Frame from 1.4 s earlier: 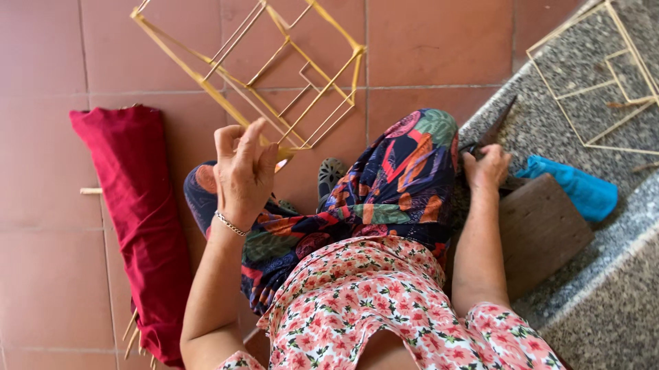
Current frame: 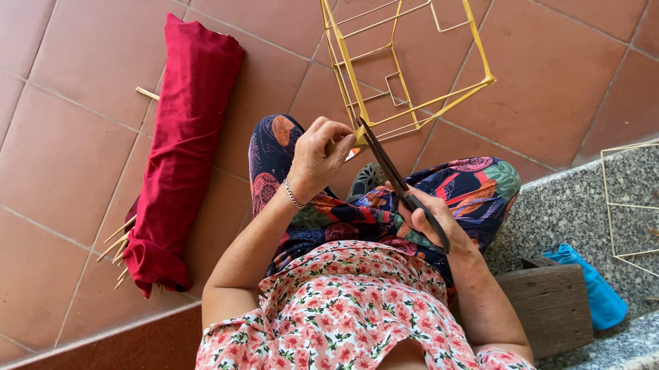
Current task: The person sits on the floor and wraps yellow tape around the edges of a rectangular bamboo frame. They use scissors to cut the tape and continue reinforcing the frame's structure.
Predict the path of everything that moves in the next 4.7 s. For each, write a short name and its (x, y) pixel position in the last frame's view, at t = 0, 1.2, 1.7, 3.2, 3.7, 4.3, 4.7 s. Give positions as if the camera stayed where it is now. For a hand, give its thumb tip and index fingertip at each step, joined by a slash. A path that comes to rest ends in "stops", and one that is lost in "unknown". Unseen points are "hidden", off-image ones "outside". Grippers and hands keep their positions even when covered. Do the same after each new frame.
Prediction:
bamboo frame with yellow tape: (399, 57) (394, 43) (394, 43) outside outside stops
roll of yellow tape: (350, 149) (350, 141) (349, 139) (283, 33) (289, 18) (258, 49) hidden
large black scissors: (399, 185) (537, 203) (605, 162) stops
left hand: (353, 139)/(349, 135) (347, 134)/(345, 130) (352, 138)/(350, 130) (314, 2)/(282, 2) outside (319, 10)/(310, 5) outside/(314, 4)
right hand: (417, 217)/(390, 184) (515, 209)/(547, 206) (416, 154)/(426, 137) outside outside outside outside

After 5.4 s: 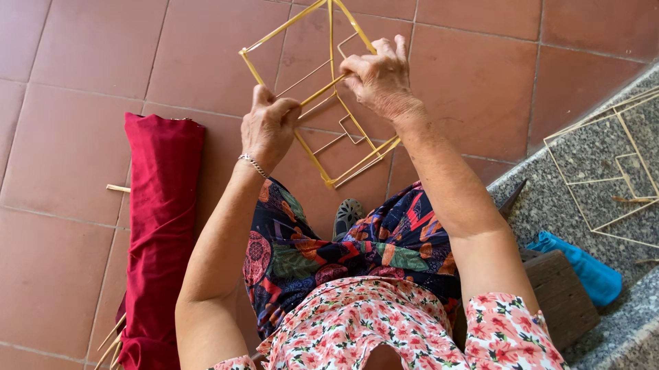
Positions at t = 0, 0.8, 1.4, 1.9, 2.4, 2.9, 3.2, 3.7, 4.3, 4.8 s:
bamboo frame with yellow tape: (324, 90) (339, 110) (354, 106) (349, 100) (327, 131) (322, 137) (328, 140) (324, 125) (302, 100) (318, 86)
roll of yellow tape: hidden (290, 142) (308, 135) (294, 146) (288, 173) (291, 178) (299, 179) (317, 203) (307, 146) (280, 119)
large black scissors: (512, 200) (532, 208) (538, 211) (541, 196) (269, 223) (206, 237) (211, 230) (354, 162) (500, 179) (501, 227)
left hand: (299, 110)/(296, 107) (284, 134)/(283, 132) (294, 127)/(282, 110) (295, 120)/(291, 126) (283, 155)/(284, 154) (289, 163)/(289, 162) (297, 165)/(297, 165) (323, 196)/(320, 192) (310, 137)/(309, 135) (281, 86)/(282, 85)
right hand: (345, 77)/(346, 67) (490, 169)/(502, 162) (506, 232)/(526, 224) (544, 187)/(556, 193) (390, 200)/(348, 198) (336, 187)/(328, 201) (332, 189)/(331, 197) (435, 176)/(440, 149) (496, 196)/(524, 184) (406, 133)/(418, 110)

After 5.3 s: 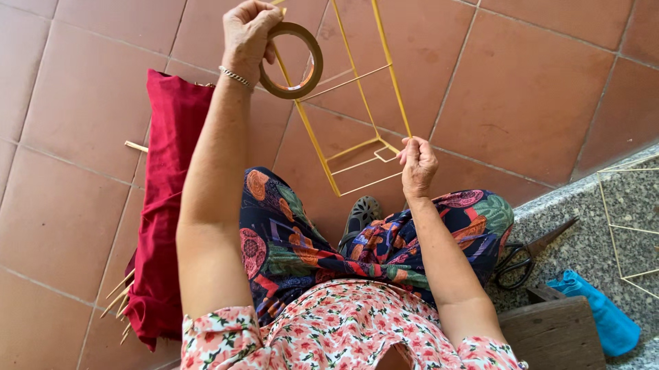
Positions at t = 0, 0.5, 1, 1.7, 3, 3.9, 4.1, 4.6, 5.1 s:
bamboo frame with yellow tape: (345, 87) (345, 88) (342, 88) (342, 88) (342, 88) (369, 87) (361, 92) (337, 82) (329, 78)
roll of yellow tape: (289, 61) (309, 137) (349, 163) (347, 178) (319, 154) (286, 147) (283, 143) (294, 154) (291, 154)
left hand: (276, 10)/(275, 17) (300, 104)/(301, 107) (352, 159)/(354, 152) (357, 179)/(362, 171) (330, 147)/(316, 145) (334, 145)/(327, 140) (324, 143)/(324, 141) (344, 147)/(341, 145) (341, 143)/(334, 143)
right hand: (411, 140)/(403, 144) (404, 123)/(400, 123) (372, 157)/(372, 149) (399, 143)/(402, 146) (413, 135)/(420, 136) (405, 136)/(407, 131) (402, 136)/(403, 134) (402, 122)/(412, 110) (388, 108)/(382, 110)

